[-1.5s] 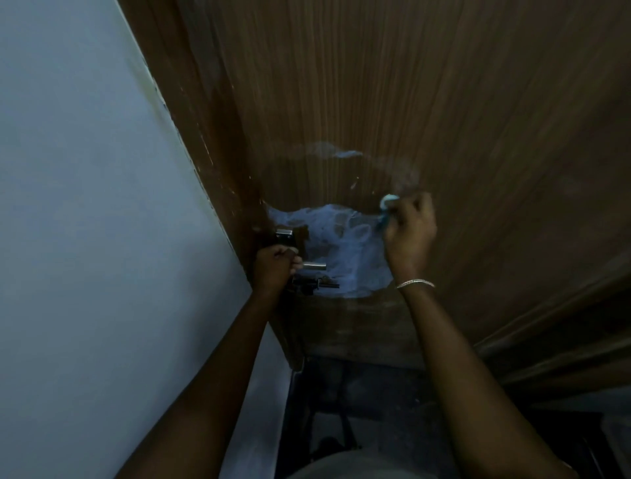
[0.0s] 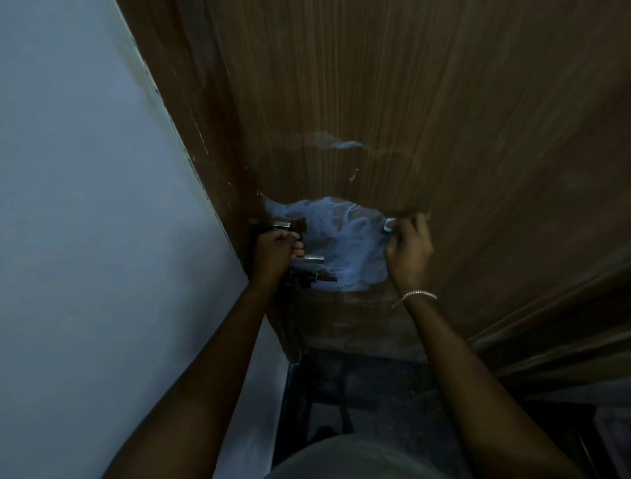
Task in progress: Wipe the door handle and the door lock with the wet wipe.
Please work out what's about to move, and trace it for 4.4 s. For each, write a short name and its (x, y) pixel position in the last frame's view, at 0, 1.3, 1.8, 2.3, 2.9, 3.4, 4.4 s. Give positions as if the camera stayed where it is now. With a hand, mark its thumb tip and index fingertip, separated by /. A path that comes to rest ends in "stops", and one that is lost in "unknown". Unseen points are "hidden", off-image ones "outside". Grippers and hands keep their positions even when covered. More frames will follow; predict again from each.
light blue wet wipe: (389, 225) (351, 214) (353, 174) (321, 182) (311, 230) (292, 204) hidden
left hand: (292, 236)/(298, 238) (281, 244)/(286, 248) (283, 246)/(289, 251) (284, 251)/(290, 253) (277, 250)/(283, 253) (278, 254)/(285, 257) (275, 258)/(281, 263)
right hand: (401, 234)/(395, 227) (356, 223)/(351, 217) (361, 181)/(356, 180) (329, 195)/(322, 190) (320, 230)/(314, 224) (295, 213)/(294, 206) (279, 224)/(274, 218)

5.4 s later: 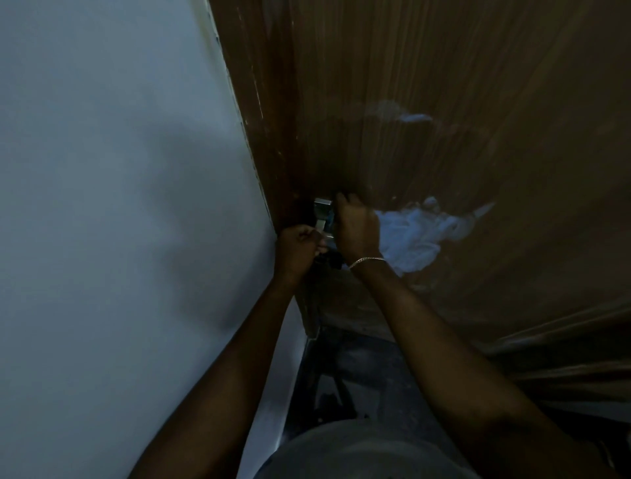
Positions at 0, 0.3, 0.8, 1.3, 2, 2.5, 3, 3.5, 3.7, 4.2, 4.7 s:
light blue wet wipe: hidden (401, 223) (421, 216) (436, 197) (475, 218) (480, 187) (423, 219) (404, 228) (399, 209) (378, 224) (370, 207)
left hand: (317, 231)/(324, 235) (315, 232)/(321, 234) (320, 230)/(326, 234) (340, 232)/(345, 237) (355, 235)/(357, 240) (356, 235)/(359, 241) (353, 237)/(357, 242) (348, 238)/(353, 243) (343, 247)/(348, 251) (332, 248)/(335, 253) (327, 251)/(330, 255)
right hand: (341, 210)/(337, 205) (419, 217)/(415, 215) (438, 215)/(434, 211) (444, 203)/(441, 195) (482, 224)/(480, 219) (482, 201)/(479, 194) (432, 228)/(426, 221) (413, 237)/(405, 230) (403, 219)/(397, 211) (388, 237)/(380, 235) (373, 220)/(366, 214)

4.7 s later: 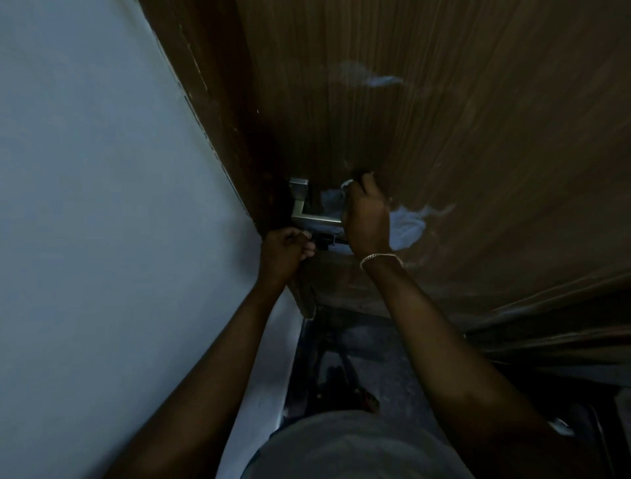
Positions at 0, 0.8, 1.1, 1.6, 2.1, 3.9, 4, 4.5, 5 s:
light blue wet wipe: (347, 185) (324, 199) (322, 196) (324, 199) (359, 211) (325, 207) (336, 211) (311, 190) (314, 199)
left hand: (305, 233)/(309, 238) (303, 233)/(309, 237) (300, 231)/(304, 235) (297, 233)/(301, 236) (301, 249)/(306, 253) (295, 245)/(302, 242) (297, 244)/(303, 242) (300, 222)/(309, 227) (298, 222)/(306, 227)
right hand: (351, 198)/(344, 192) (321, 207)/(322, 205) (329, 209)/(326, 198) (336, 208)/(331, 200) (372, 212)/(367, 212) (326, 213)/(333, 208) (339, 218)/(345, 212) (313, 187)/(314, 187) (317, 191)/(319, 190)

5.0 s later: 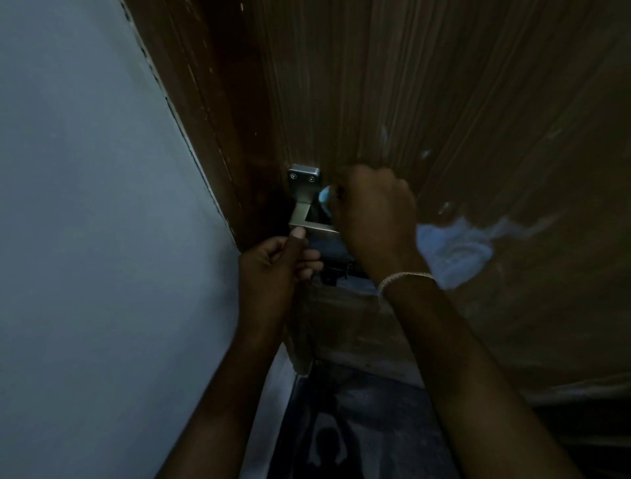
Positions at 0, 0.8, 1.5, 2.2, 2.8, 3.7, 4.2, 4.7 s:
light blue wet wipe: (325, 200) (408, 229) (463, 237) (463, 239) (454, 246) (493, 268) (475, 254) (445, 280)
left hand: (298, 231)/(310, 242) (298, 235)/(311, 243) (323, 228)/(338, 244) (337, 225)/(346, 239) stops
right hand: (332, 186)/(334, 186) (420, 236)/(425, 229) (476, 245)/(478, 239) (478, 246)/(478, 240) (472, 251)/(471, 245) (512, 272)/(510, 267) (493, 258)/(492, 257) (459, 283)/(456, 280)

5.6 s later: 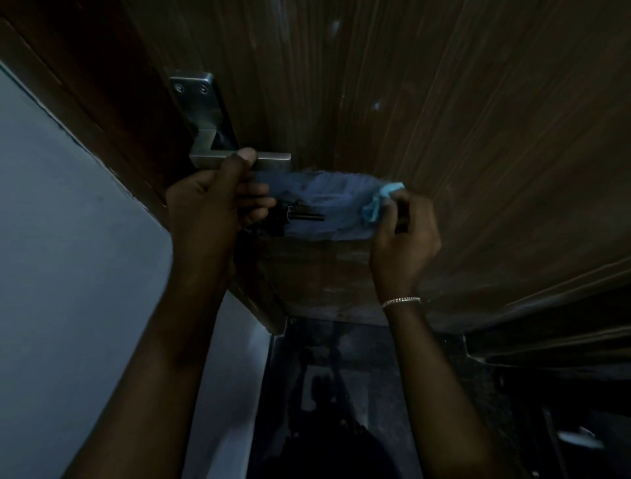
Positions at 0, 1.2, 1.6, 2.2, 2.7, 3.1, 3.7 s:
light blue wet wipe: (381, 201) (322, 170) (300, 180) (323, 168) (256, 187) (254, 193) (253, 169)
left hand: (248, 150)/(259, 171) (247, 153)/(254, 171) (245, 153)/(253, 172) (232, 225)/(248, 243) (247, 231)/(254, 247) (259, 227)/(272, 234) (253, 233)/(266, 241)
right hand: (395, 200)/(394, 197) (325, 183)/(326, 175) (309, 191)/(304, 185) (332, 182)/(328, 175) (266, 200)/(261, 196) (264, 205)/(261, 194) (263, 187)/(260, 171)

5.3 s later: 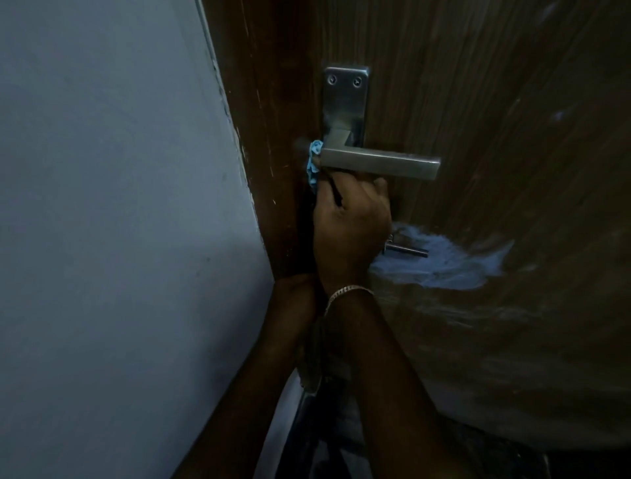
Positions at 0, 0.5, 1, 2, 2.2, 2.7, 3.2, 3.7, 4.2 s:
light blue wet wipe: hidden hidden (347, 186) (448, 243) (370, 209) (331, 206) (454, 258) (415, 238) (419, 246)

